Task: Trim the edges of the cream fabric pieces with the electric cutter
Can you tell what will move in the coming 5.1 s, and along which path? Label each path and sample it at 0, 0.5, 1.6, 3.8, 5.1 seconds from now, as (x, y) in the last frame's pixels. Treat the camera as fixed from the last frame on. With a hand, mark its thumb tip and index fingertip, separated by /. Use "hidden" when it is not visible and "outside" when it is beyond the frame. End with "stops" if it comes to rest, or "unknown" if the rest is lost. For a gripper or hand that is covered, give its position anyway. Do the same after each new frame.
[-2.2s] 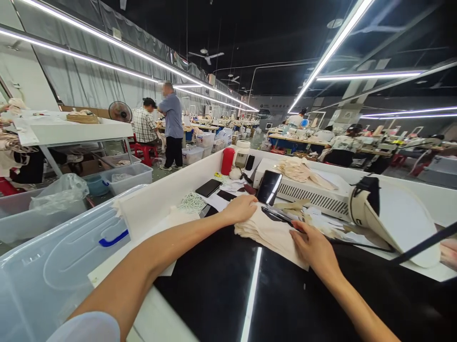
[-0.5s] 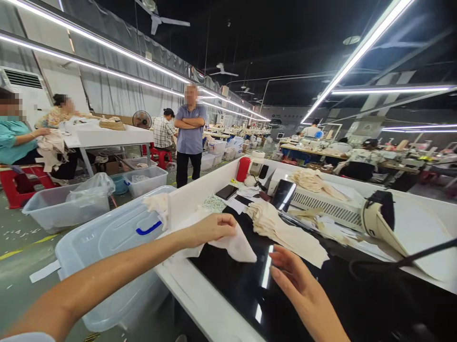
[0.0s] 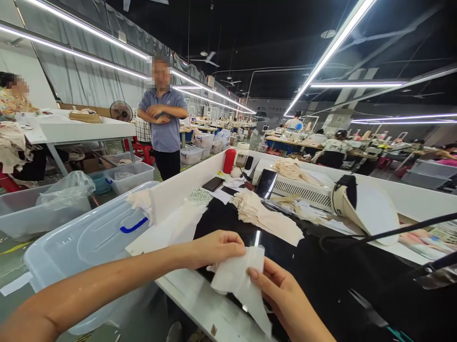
cream fabric piece: (241, 280) (239, 278) (260, 280) (247, 267) (248, 263)
black electric cutter: (437, 276) (437, 276) (437, 276) (409, 278) (366, 278)
left hand: (249, 256)/(241, 255) (256, 255)/(245, 263) (259, 299)/(256, 283) (265, 312)/(255, 314) (269, 313)/(267, 314)

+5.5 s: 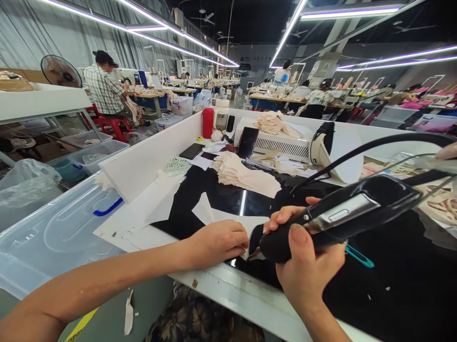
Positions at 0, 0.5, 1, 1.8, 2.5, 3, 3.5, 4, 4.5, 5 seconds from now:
cream fabric piece: (228, 219) (228, 220) (227, 221) (227, 221) (226, 221) (226, 221) (226, 221) (234, 237) (212, 227) (210, 225)
black electric cutter: (337, 219) (338, 217) (338, 218) (340, 217) (334, 214) (330, 213) (330, 218) (378, 206) (360, 209) (360, 208)
left hand: (244, 252)/(244, 253) (239, 246)/(245, 255) (236, 251)/(244, 254) (234, 250)/(243, 254) (235, 251)/(244, 254) (235, 252)/(244, 254) (227, 247)/(244, 253) (234, 258)/(251, 267) (266, 265)/(274, 254) (259, 256)/(267, 249)
right hand: (287, 219)/(308, 202) (288, 219)/(309, 203) (287, 218)/(309, 202) (292, 214)/(312, 200) (287, 213)/(308, 201) (285, 212)/(306, 199) (283, 219)/(303, 205) (338, 197)/(357, 194) (320, 203)/(339, 204) (319, 203)/(340, 202)

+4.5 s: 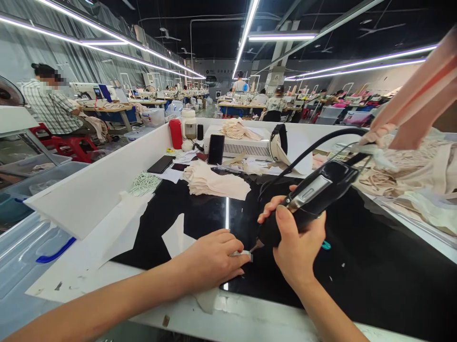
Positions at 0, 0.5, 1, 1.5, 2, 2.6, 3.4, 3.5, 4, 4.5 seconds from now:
black electric cutter: (307, 201) (308, 200) (306, 200) (313, 203) (313, 203) (309, 203) (296, 199) (294, 199) (304, 201) (302, 207)
left hand: (244, 273)/(250, 259) (237, 266)/(244, 255) (237, 266)/(244, 256) (237, 265)/(245, 255) (237, 264)/(244, 256) (229, 265)/(235, 259) stops
right hand: (273, 203)/(289, 202) (273, 204)/(290, 199) (273, 203)/(289, 198) (276, 206)/(291, 201) (278, 204)/(293, 202) (275, 206)/(291, 202) (264, 201)/(281, 191) (263, 203)/(280, 191) (273, 201)/(290, 191) (269, 210)/(284, 196)

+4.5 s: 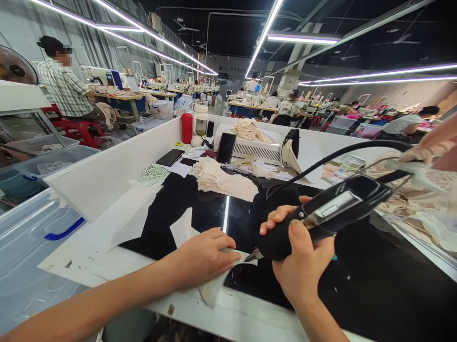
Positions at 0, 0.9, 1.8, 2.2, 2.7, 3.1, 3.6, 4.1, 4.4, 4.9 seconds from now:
cream fabric piece: (190, 234) (191, 234) (204, 240) stops
black electric cutter: (323, 215) (329, 219) (351, 242) (347, 239) (314, 216) (301, 211) (304, 215) (301, 211) (292, 209) (282, 206)
left hand: (236, 262)/(242, 259) (233, 260)/(240, 255) (229, 278)/(229, 271) (238, 310)/(241, 270) (236, 309)/(241, 270) (235, 310)/(241, 271) (230, 300)/(234, 270) (226, 302)/(232, 272) (228, 298)/(233, 272) (231, 303)/(234, 270)
right hand: (287, 214)/(302, 201) (292, 215)/(309, 205) (296, 234)/(322, 226) (296, 233)/(319, 222) (274, 216)/(293, 205) (267, 211)/(279, 210) (265, 216)/(282, 211) (265, 211)/(281, 201) (258, 209)/(274, 200) (255, 206)/(271, 195)

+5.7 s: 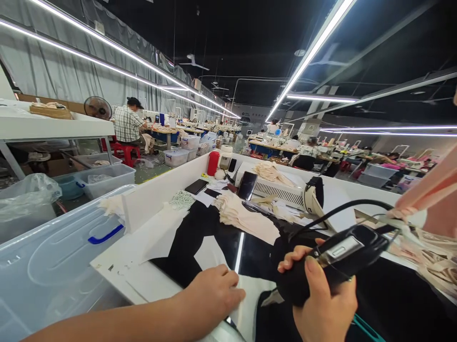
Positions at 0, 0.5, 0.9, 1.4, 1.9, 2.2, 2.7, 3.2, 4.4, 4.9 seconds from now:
cream fabric piece: (244, 293) (244, 285) (240, 278) (234, 279) (232, 277) (232, 275) (230, 274) (228, 274) (234, 284) (237, 281)
black electric cutter: (334, 259) (356, 276) (367, 283) (361, 285) (362, 285) (362, 284) (363, 287) (350, 270) (345, 272) (346, 272)
left hand: (230, 296)/(232, 301) (239, 304)/(231, 297) (243, 311)/(247, 324) (258, 330)/outside (258, 330)/(258, 328) (259, 327)/(263, 325) (254, 330)/(260, 323) (254, 329)/(259, 323) outside/(257, 327) outside/(253, 320)
right hand: (300, 249)/(317, 243) (317, 264)/(334, 258) (322, 273)/(337, 262) (315, 275)/(331, 265) (317, 278)/(332, 265) (316, 276)/(330, 264) (314, 277)/(330, 265) (311, 259)/(328, 252) (302, 263)/(321, 256) (300, 263)/(318, 255)

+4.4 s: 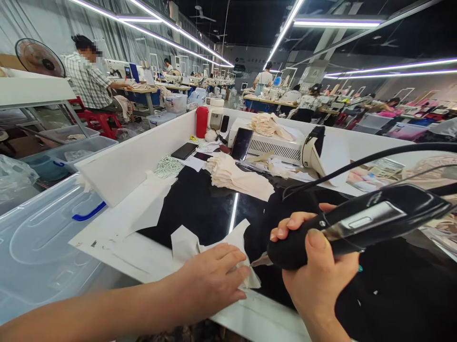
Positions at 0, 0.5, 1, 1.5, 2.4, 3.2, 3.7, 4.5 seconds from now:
cream fabric piece: (227, 241) (230, 238) (231, 237) (233, 240) (228, 272) (228, 270) (230, 271) (234, 268)
black electric cutter: (356, 226) (359, 227) (346, 218) (329, 208) (335, 214) (317, 206) (309, 198) (296, 197)
left hand: (251, 299)/(249, 274) (241, 285)/(246, 267) (241, 285)/(245, 268) (241, 290)/(246, 268) (231, 257)/(239, 254) (229, 261)/(239, 256) stops
right hand: (304, 221)/(324, 211) (301, 222)/(321, 209) (300, 213)/(318, 201) (287, 206)/(308, 196) (288, 212)/(306, 202) (278, 203)/(290, 204) (278, 196)/(291, 193) (273, 191)/(284, 191)

